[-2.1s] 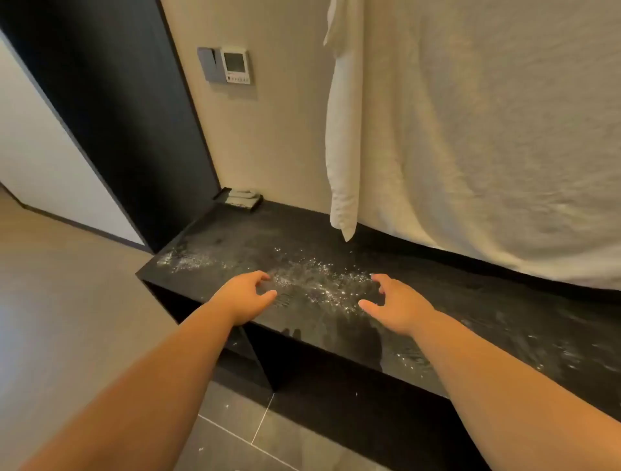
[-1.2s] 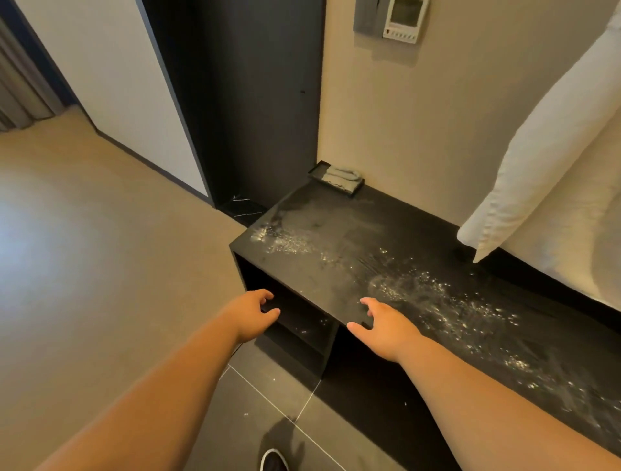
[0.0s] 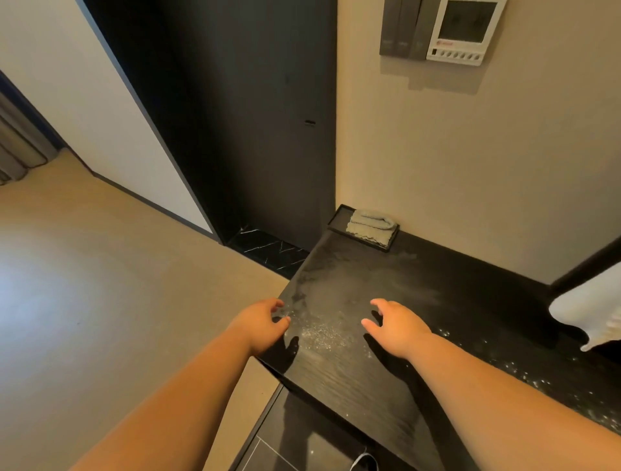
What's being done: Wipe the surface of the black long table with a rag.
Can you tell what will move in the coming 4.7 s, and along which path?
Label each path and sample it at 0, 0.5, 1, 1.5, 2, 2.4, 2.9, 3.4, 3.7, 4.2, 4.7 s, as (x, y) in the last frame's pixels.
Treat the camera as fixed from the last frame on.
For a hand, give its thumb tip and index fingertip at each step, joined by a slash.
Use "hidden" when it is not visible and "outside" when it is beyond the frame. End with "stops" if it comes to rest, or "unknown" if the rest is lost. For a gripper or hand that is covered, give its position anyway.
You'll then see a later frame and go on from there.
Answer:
gray-green rag: (372, 227) (372, 227) (372, 227) (367, 225) (365, 227) (360, 234) (353, 256) (324, 239) (326, 245) (328, 243) (339, 251)
left hand: (289, 317)/(283, 302) (305, 271)/(303, 262) (318, 240)/(320, 230) (330, 239)/(333, 229) (331, 245)/(333, 231) (328, 245)/(332, 231) (321, 259)/(318, 237) (319, 264)/(317, 245) (319, 265)/(317, 239) (319, 261)/(315, 242) (310, 268)/(310, 248)
right hand: (364, 318)/(372, 297) (355, 270)/(367, 260) (356, 234)/(368, 230) (368, 228)/(378, 211) (371, 227)/(375, 225) (366, 234)/(369, 229) (348, 267)/(360, 248) (332, 252)/(322, 232) (321, 260)/(322, 242) (317, 258)/(324, 239) (322, 268)/(336, 248)

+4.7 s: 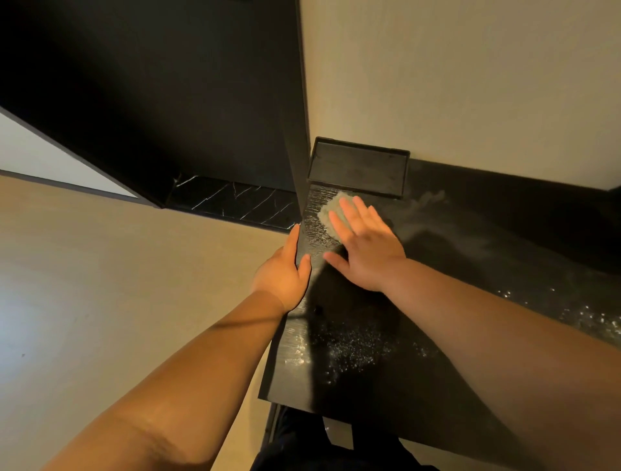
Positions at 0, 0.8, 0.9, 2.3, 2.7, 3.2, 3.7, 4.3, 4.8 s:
gray-green rag: (339, 217) (362, 219) (391, 219) (309, 243) (316, 244) (306, 287) (291, 339) (287, 379) (279, 406)
left hand: (306, 253)/(295, 221) (306, 253)/(296, 218) (306, 253)/(295, 219) (294, 272)/(293, 256) (287, 285)/(295, 279) (269, 337)/(282, 338) (263, 344)/(276, 349) (263, 376)/(271, 366) (270, 404)/(265, 372)
right hand: (327, 253)/(334, 213) (345, 245)/(362, 212) (368, 237)/(389, 210) (307, 272)/(301, 235) (311, 270)/(308, 235) (309, 313)/(293, 277) (297, 371)/(277, 326) (292, 407)/(278, 356) (278, 446)/(274, 379)

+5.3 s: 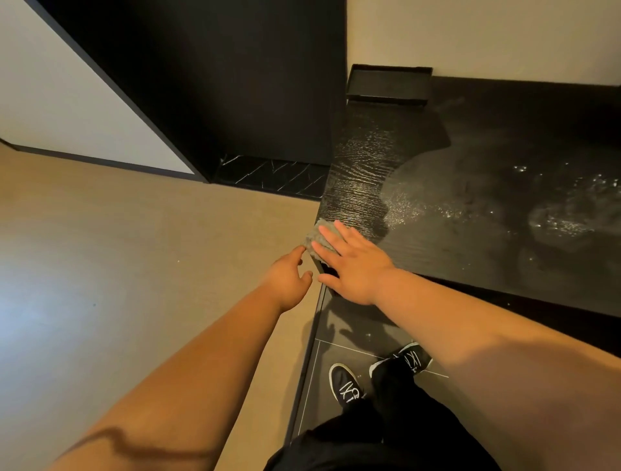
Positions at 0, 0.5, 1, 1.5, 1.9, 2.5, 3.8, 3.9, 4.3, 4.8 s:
gray-green rag: (327, 242) (336, 246) (392, 230) (435, 225) (423, 227) (424, 216) (432, 188) (392, 201) (420, 173) (419, 164)
left hand: (311, 271)/(305, 241) (324, 274)/(316, 237) (331, 275)/(318, 234) (353, 257)/(332, 223) (357, 243)/(335, 213) (367, 215)/(346, 185) stops
right hand: (319, 274)/(316, 239) (324, 273)/(326, 238) (364, 252)/(379, 220) (413, 243)/(429, 214) (413, 253)/(413, 221) (415, 242)/(418, 214) (411, 208)/(422, 182) (382, 228)/(385, 199) (407, 191)/(412, 169) (413, 185)/(409, 165)

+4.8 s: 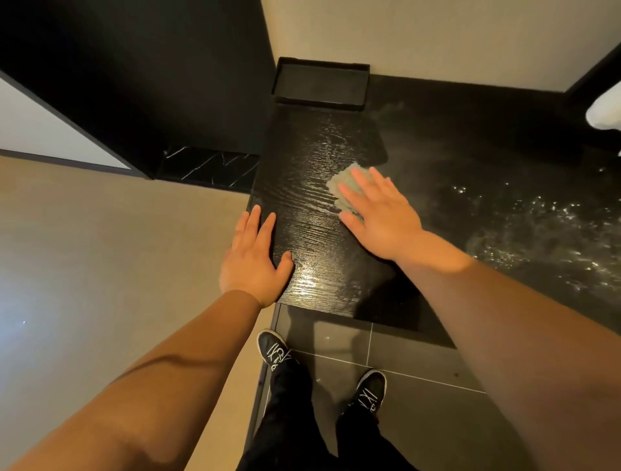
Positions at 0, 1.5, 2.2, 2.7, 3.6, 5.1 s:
gray-green rag: (350, 187) (364, 272) (395, 297) (397, 282) (469, 239) (398, 219)
left hand: (289, 248)/(269, 211) (288, 247)/(272, 214) (337, 255)/(320, 224) stops
right hand: (341, 214)/(342, 186) (359, 312)/(356, 272) (397, 342)/(385, 301) (383, 325)/(382, 283) (438, 256)/(457, 229) (389, 247)/(390, 213)

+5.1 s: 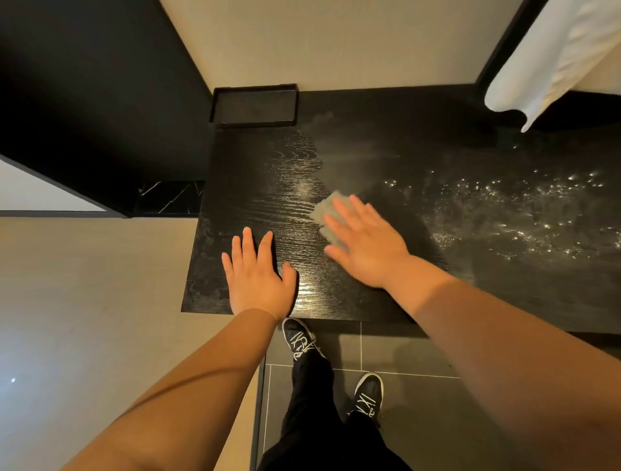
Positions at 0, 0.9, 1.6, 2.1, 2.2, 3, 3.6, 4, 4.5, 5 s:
gray-green rag: (335, 218) (321, 230) (319, 194) (315, 184) (330, 168) (305, 178) (307, 167) (315, 134) (312, 137) (317, 127)
left hand: (285, 260)/(266, 233) (286, 261)/(267, 231) (279, 200)/(271, 170) (279, 198)/(271, 169) (279, 198)/(271, 169) (279, 199)/(272, 169) (279, 199)/(272, 170) (278, 200)/(272, 168) (279, 199)/(274, 167) (282, 161)/(273, 135)
right hand: (328, 245)/(329, 214) (312, 263)/(317, 229) (316, 215)/(314, 183) (311, 204)/(307, 173) (324, 187)/(327, 154) (297, 198)/(297, 166) (297, 190)/(300, 156) (300, 149)/(311, 121) (299, 148)/(308, 121) (312, 136)/(317, 111)

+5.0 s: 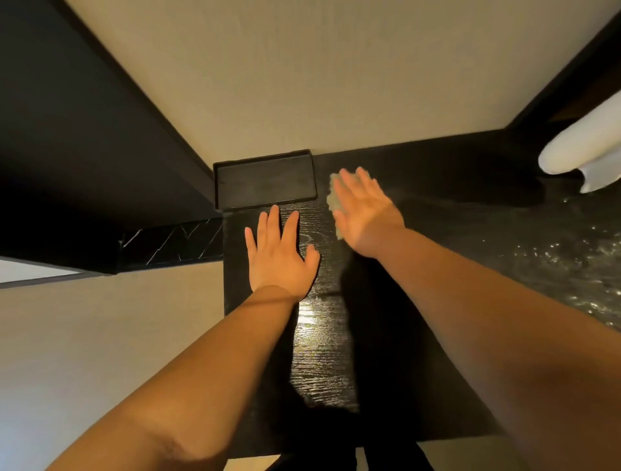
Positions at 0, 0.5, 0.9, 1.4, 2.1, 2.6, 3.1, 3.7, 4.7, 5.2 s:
gray-green rag: (343, 199) (333, 200) (342, 212) (336, 192) (347, 179) (368, 178) (386, 168) (413, 166) (417, 200) (399, 230)
right hand: (339, 211)/(339, 179) (333, 210)/(326, 183) (337, 231)/(332, 201) (332, 209)/(326, 180) (338, 192)/(340, 160) (360, 189)/(363, 156) (381, 179)/(381, 153) (406, 173)/(412, 143) (418, 214)/(414, 183) (401, 246)/(390, 215)

